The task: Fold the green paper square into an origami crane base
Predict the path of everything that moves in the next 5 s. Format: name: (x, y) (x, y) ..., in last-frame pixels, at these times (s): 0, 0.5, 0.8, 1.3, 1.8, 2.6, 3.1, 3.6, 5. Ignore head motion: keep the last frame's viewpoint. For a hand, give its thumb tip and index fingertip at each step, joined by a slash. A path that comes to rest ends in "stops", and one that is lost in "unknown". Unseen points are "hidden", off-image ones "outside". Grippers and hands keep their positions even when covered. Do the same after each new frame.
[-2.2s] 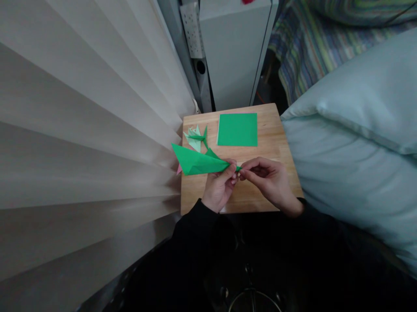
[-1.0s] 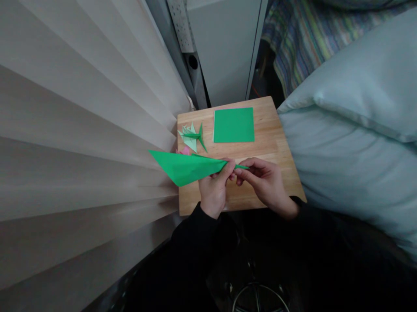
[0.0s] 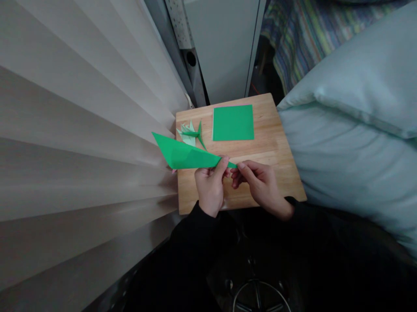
creased green origami paper: (186, 155) (192, 146) (192, 145) (192, 147) (197, 146) (200, 174) (240, 182) (247, 203) (232, 204)
left hand: (231, 156)/(229, 166) (232, 158)/(228, 166) (235, 161)/(231, 161) (237, 162)/(233, 163) (236, 160)/(233, 165) (246, 168)/(243, 164) (207, 157)/(224, 158) (261, 173)/(262, 181) (256, 174)/(254, 175)
right hand: (237, 164)/(233, 176) (231, 172)/(233, 173) (233, 169)/(236, 172) (235, 168)/(236, 173) (239, 164)/(236, 174) (244, 161)/(245, 164) (259, 160)/(265, 159) (253, 165)/(256, 163) (253, 172)/(252, 170)

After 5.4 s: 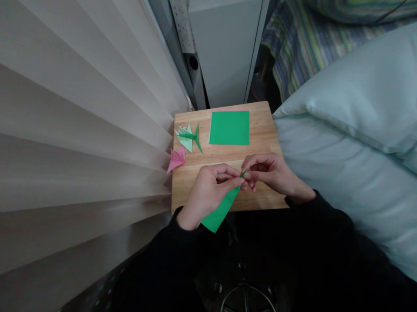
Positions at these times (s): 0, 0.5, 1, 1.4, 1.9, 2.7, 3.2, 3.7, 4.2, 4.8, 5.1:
creased green origami paper: (222, 210) (225, 202) (227, 201) (225, 204) (225, 206) (240, 197) (248, 204) (248, 204) (245, 208) (244, 208) (242, 207)
left hand: (250, 180)/(242, 180) (245, 173)/(239, 168) (244, 175)/(250, 165) (244, 177)/(251, 168) (248, 177)/(242, 166) (238, 165)/(233, 162) (238, 165)/(234, 168) (239, 167)/(231, 169) (228, 160)/(223, 164) (240, 168)/(232, 172) (238, 171)/(232, 173)
right hand: (244, 178)/(244, 175) (242, 174)/(244, 174) (245, 169)/(246, 172) (244, 170)/(244, 172) (242, 171)/(247, 173) (232, 175)/(235, 181) (231, 177)/(233, 182) (231, 176)/(233, 181) (230, 177)/(234, 183) (231, 175)/(233, 184) (229, 178)/(232, 184)

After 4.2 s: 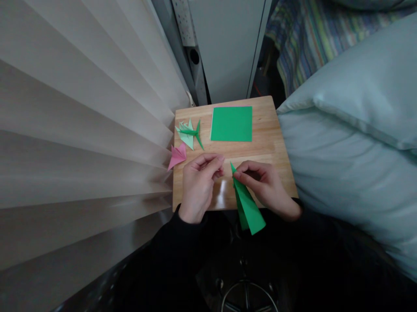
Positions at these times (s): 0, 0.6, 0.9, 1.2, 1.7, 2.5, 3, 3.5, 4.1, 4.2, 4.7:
creased green origami paper: (248, 206) (247, 206) (244, 205) (246, 206) (244, 203) (245, 202) (244, 201) (243, 195) (239, 196) stops
left hand: (230, 157)/(224, 161) (242, 166)/(234, 169) (240, 168)/(234, 171) (233, 164)/(227, 169) (237, 166)/(231, 170) (239, 168)/(233, 176) (238, 168)/(230, 178) (239, 170)/(233, 176) (215, 160)/(212, 166) (207, 155)/(205, 160) (232, 168)/(224, 176)

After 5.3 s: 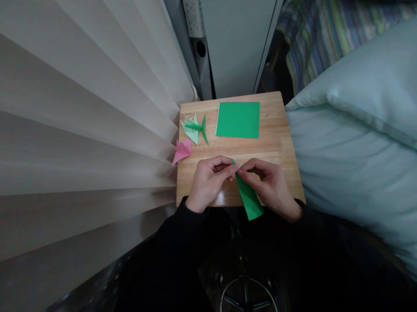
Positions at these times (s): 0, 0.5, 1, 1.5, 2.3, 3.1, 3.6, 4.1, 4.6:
left hand: (245, 166)/(237, 169) (229, 155)/(228, 158) (243, 165)/(236, 168) (244, 166)/(237, 169) (235, 161)/(232, 165) (239, 165)/(234, 166) (225, 153)/(224, 160) (240, 164)/(233, 169) (237, 163)/(230, 172)
right hand: (237, 172)/(238, 176) (236, 175)/(241, 181) (237, 173)/(243, 180) (237, 173)/(239, 179) (237, 172)/(242, 179) (237, 174)/(242, 181) (236, 171)/(240, 176) (236, 172)/(238, 180) (237, 175)/(244, 182)

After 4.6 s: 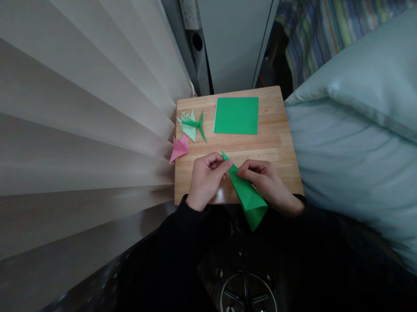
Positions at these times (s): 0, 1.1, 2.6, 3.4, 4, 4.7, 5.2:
creased green origami paper: (248, 196) (238, 179) (246, 178) (248, 181) (212, 140) (233, 143) (232, 135)
left hand: (236, 160)/(228, 169) (227, 153)/(227, 156) (237, 170)/(243, 169) (241, 164)/(241, 177) (218, 153)/(209, 146) (229, 157)/(210, 140) (228, 161)/(221, 146)
right hand: (235, 172)/(242, 180) (238, 167)/(231, 168) (245, 147)/(248, 148) (242, 147)/(251, 159) (242, 150)/(257, 138) (235, 157)/(246, 159) (236, 161)/(242, 154)

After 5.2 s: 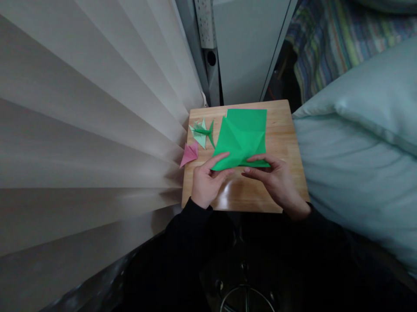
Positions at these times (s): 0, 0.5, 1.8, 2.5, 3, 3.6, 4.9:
creased green origami paper: (240, 145) (248, 145) (257, 155) stops
left hand: (236, 169)/(230, 154) (237, 167)/(231, 158) (241, 167)/(226, 151) (242, 166)/(239, 171) (238, 165)/(236, 168) (237, 164)/(231, 172) (240, 167)/(236, 172)
right hand: (243, 169)/(250, 162) (246, 164)/(255, 167) (238, 172)/(242, 171) (239, 169)/(242, 169) stops

